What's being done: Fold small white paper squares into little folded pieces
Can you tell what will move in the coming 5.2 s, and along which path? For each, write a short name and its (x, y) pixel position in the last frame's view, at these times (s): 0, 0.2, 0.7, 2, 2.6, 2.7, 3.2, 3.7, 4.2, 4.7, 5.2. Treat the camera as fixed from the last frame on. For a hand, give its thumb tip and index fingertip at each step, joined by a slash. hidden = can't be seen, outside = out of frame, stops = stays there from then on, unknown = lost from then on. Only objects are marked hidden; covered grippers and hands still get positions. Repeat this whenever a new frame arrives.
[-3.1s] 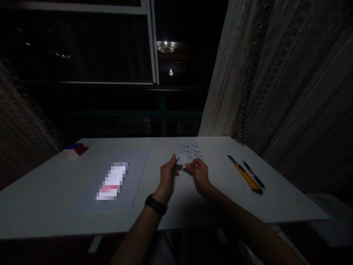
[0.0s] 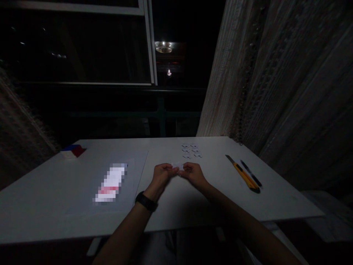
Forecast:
left hand: (180, 169)/(173, 169) (179, 169)/(173, 170) (180, 169)/(176, 169) (178, 163)/(180, 167) (177, 164)/(176, 165) (177, 164)/(176, 164) (178, 165)/(176, 163) (176, 164)/(174, 162) (179, 168)/(176, 164) (177, 163)/(178, 168) (178, 164)/(177, 170)
right hand: (177, 174)/(182, 171) (177, 174)/(182, 172) (179, 172)/(184, 171) (180, 167)/(183, 161) (180, 167)/(183, 158) (181, 165)/(184, 158) (182, 167)/(184, 163) (182, 166)/(182, 164) (187, 175)/(182, 168) (182, 171)/(181, 167) (182, 170)/(179, 167)

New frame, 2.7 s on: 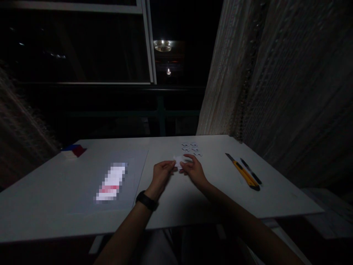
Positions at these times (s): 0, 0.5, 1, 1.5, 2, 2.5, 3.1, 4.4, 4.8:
small white folded paper: (179, 161) (179, 170) (178, 161) (181, 167) (180, 163) (179, 164) (180, 163) (180, 157) (177, 156)
left hand: (177, 162)/(176, 163) (178, 163)/(176, 162) (176, 162)/(174, 161) (179, 167)/(176, 163) (177, 161)/(178, 167) (178, 162)/(177, 168) (180, 163)/(180, 169) (178, 163)/(178, 166) (177, 161)/(177, 164)
right hand: (181, 164)/(184, 157) (182, 165)/(184, 162) (182, 164)/(182, 162) (186, 173)/(182, 167) (182, 169)/(181, 165) (182, 168)/(179, 165) (182, 165)/(182, 166) (183, 162)/(188, 155) (179, 156)/(182, 153)

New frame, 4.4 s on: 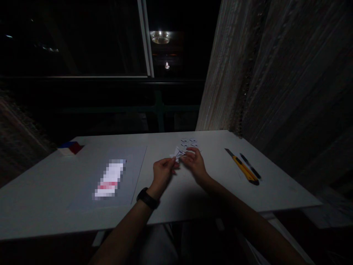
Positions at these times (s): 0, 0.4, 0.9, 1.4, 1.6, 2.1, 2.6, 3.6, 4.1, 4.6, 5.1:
right hand: (182, 158)/(187, 151) (178, 152)/(181, 149) (176, 152)/(179, 147) (177, 151)/(180, 147) (177, 150)/(181, 146) (176, 150)/(177, 149) (177, 152)/(180, 152) (177, 152)/(184, 150) stops

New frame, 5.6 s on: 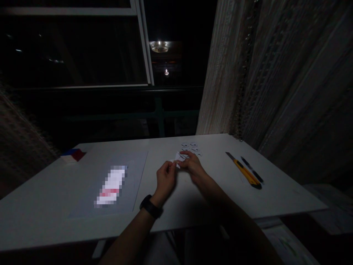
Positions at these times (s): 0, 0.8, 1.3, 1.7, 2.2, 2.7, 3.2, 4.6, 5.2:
small white folded paper: (179, 158) (179, 158) (179, 160) (180, 162) (174, 161) (172, 161) (172, 163) (180, 165) (177, 167)
left hand: (176, 163)/(176, 169) (177, 163)/(176, 170) (175, 162)/(174, 170) (178, 164)/(176, 171) (176, 163)/(174, 160) (175, 163)/(172, 161) (177, 164)/(170, 157) (176, 162)/(176, 165) (176, 164)/(175, 162)
right hand: (178, 162)/(181, 154) (180, 163)/(181, 154) (183, 156)/(181, 159) (179, 159)/(182, 161) (176, 159)/(177, 161) (174, 161)/(174, 162) (175, 162)/(179, 164) (179, 162)/(179, 157) (177, 163)/(176, 162)

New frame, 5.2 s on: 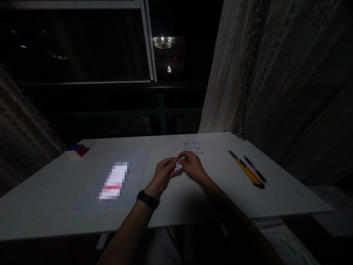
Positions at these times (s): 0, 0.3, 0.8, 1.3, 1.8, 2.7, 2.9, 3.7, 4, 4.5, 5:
small white folded paper: (179, 165) (176, 161) (177, 163) (175, 163) (175, 164) (175, 159) (176, 160) (176, 163) (173, 161) (171, 164) (173, 165)
left hand: (177, 161)/(177, 159) (175, 161)/(174, 156) (176, 162)/(175, 159) (174, 161)/(173, 159) (176, 159)/(171, 159) (177, 160)/(172, 154) (177, 161)/(174, 155) (175, 160)/(173, 157) (173, 159)/(171, 155) (174, 157)/(171, 159) (176, 158)/(173, 158)
right hand: (179, 160)/(178, 159) (178, 159)/(177, 160) (180, 163)/(178, 162) (179, 166)/(178, 164) (179, 165)/(175, 161) (180, 159)/(177, 157) (179, 163)/(175, 159) (179, 160)/(177, 158) (175, 164)/(172, 162) (174, 166)/(171, 165) (176, 166)/(173, 164)

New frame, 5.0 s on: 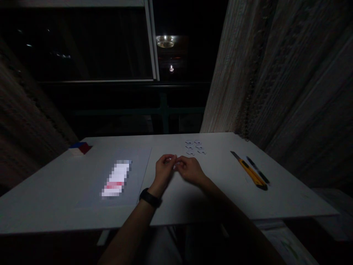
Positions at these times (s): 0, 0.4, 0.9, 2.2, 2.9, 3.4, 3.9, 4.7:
small white folded paper: (175, 164) (175, 164) (176, 158) stops

